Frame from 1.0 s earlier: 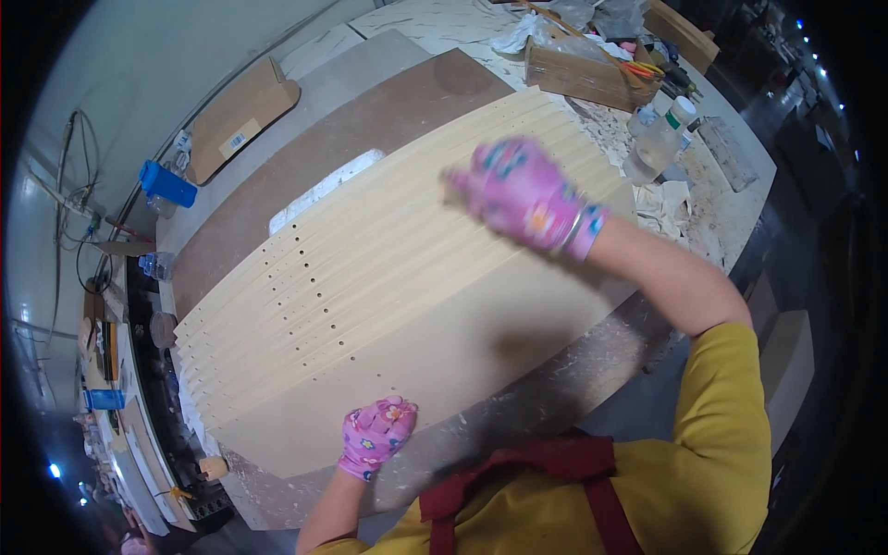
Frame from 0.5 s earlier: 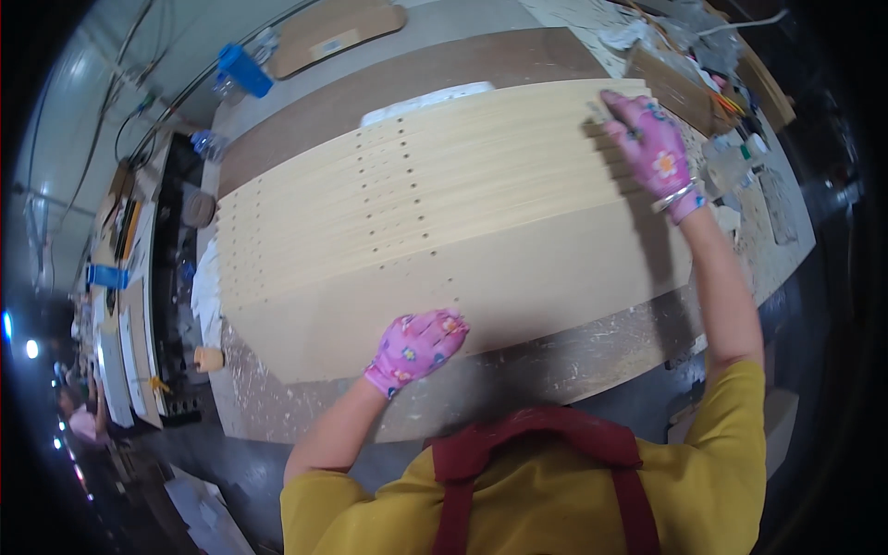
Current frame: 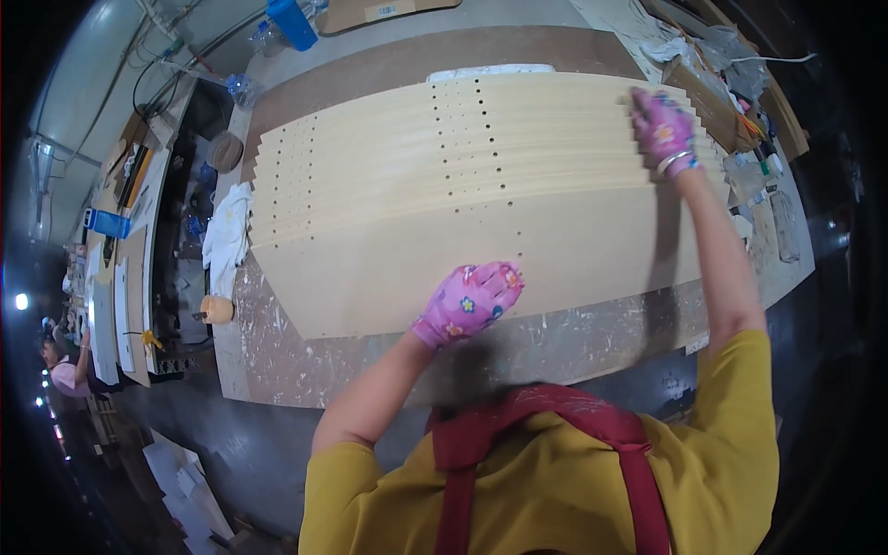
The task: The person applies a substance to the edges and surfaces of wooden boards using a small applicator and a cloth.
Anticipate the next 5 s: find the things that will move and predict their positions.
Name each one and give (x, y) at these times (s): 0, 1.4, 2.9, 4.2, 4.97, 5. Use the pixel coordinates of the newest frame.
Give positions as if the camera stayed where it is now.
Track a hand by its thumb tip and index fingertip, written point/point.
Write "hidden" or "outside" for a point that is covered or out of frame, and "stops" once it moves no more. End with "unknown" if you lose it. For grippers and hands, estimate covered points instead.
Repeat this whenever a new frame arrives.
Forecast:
small tan applicator: (633, 111) (272, 241) (263, 182) hidden hidden hidden
left hand: (499, 297)/(515, 286) (409, 305)/(415, 286) (401, 307)/(408, 293) (417, 325)/(418, 309) (386, 305)/(394, 288) (397, 307)/(404, 289)
right hand: (622, 107)/(621, 90) (301, 241)/(289, 225) (284, 173)/(261, 164) (241, 275)/(241, 268) (731, 251)/(745, 241) (732, 250)/(748, 242)

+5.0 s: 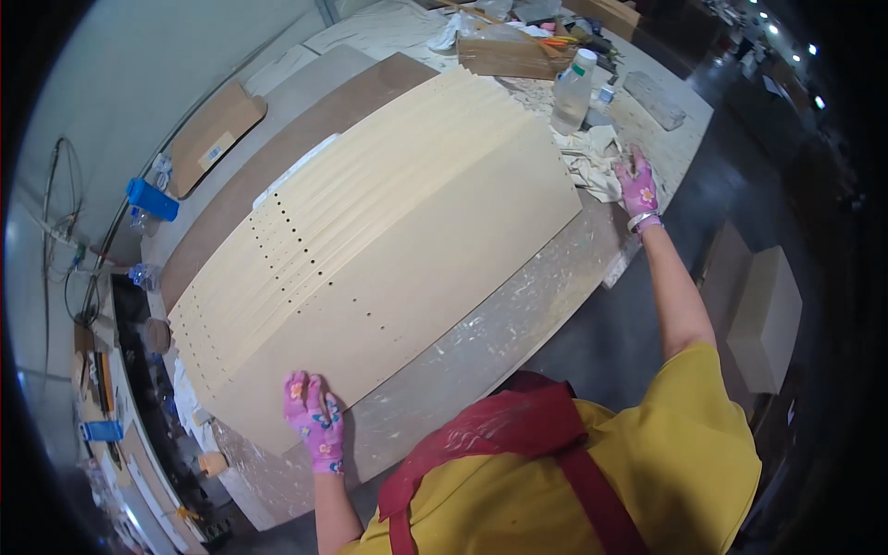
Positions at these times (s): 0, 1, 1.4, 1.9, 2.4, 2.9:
crumpled cream cloth: (592, 158) (485, 145) (468, 163) (526, 127) (497, 138) (458, 162)
left hand: (325, 395)/(320, 379) (430, 287)/(436, 262) (429, 278)/(437, 259) (429, 267)/(423, 238) (434, 291)/(443, 272) (430, 294)/(437, 275)
right hand: (606, 165)/(621, 145) (466, 172)/(451, 141) (482, 163)/(470, 131) (514, 120)/(504, 101) (493, 165)/(472, 141) (450, 189)/(426, 168)

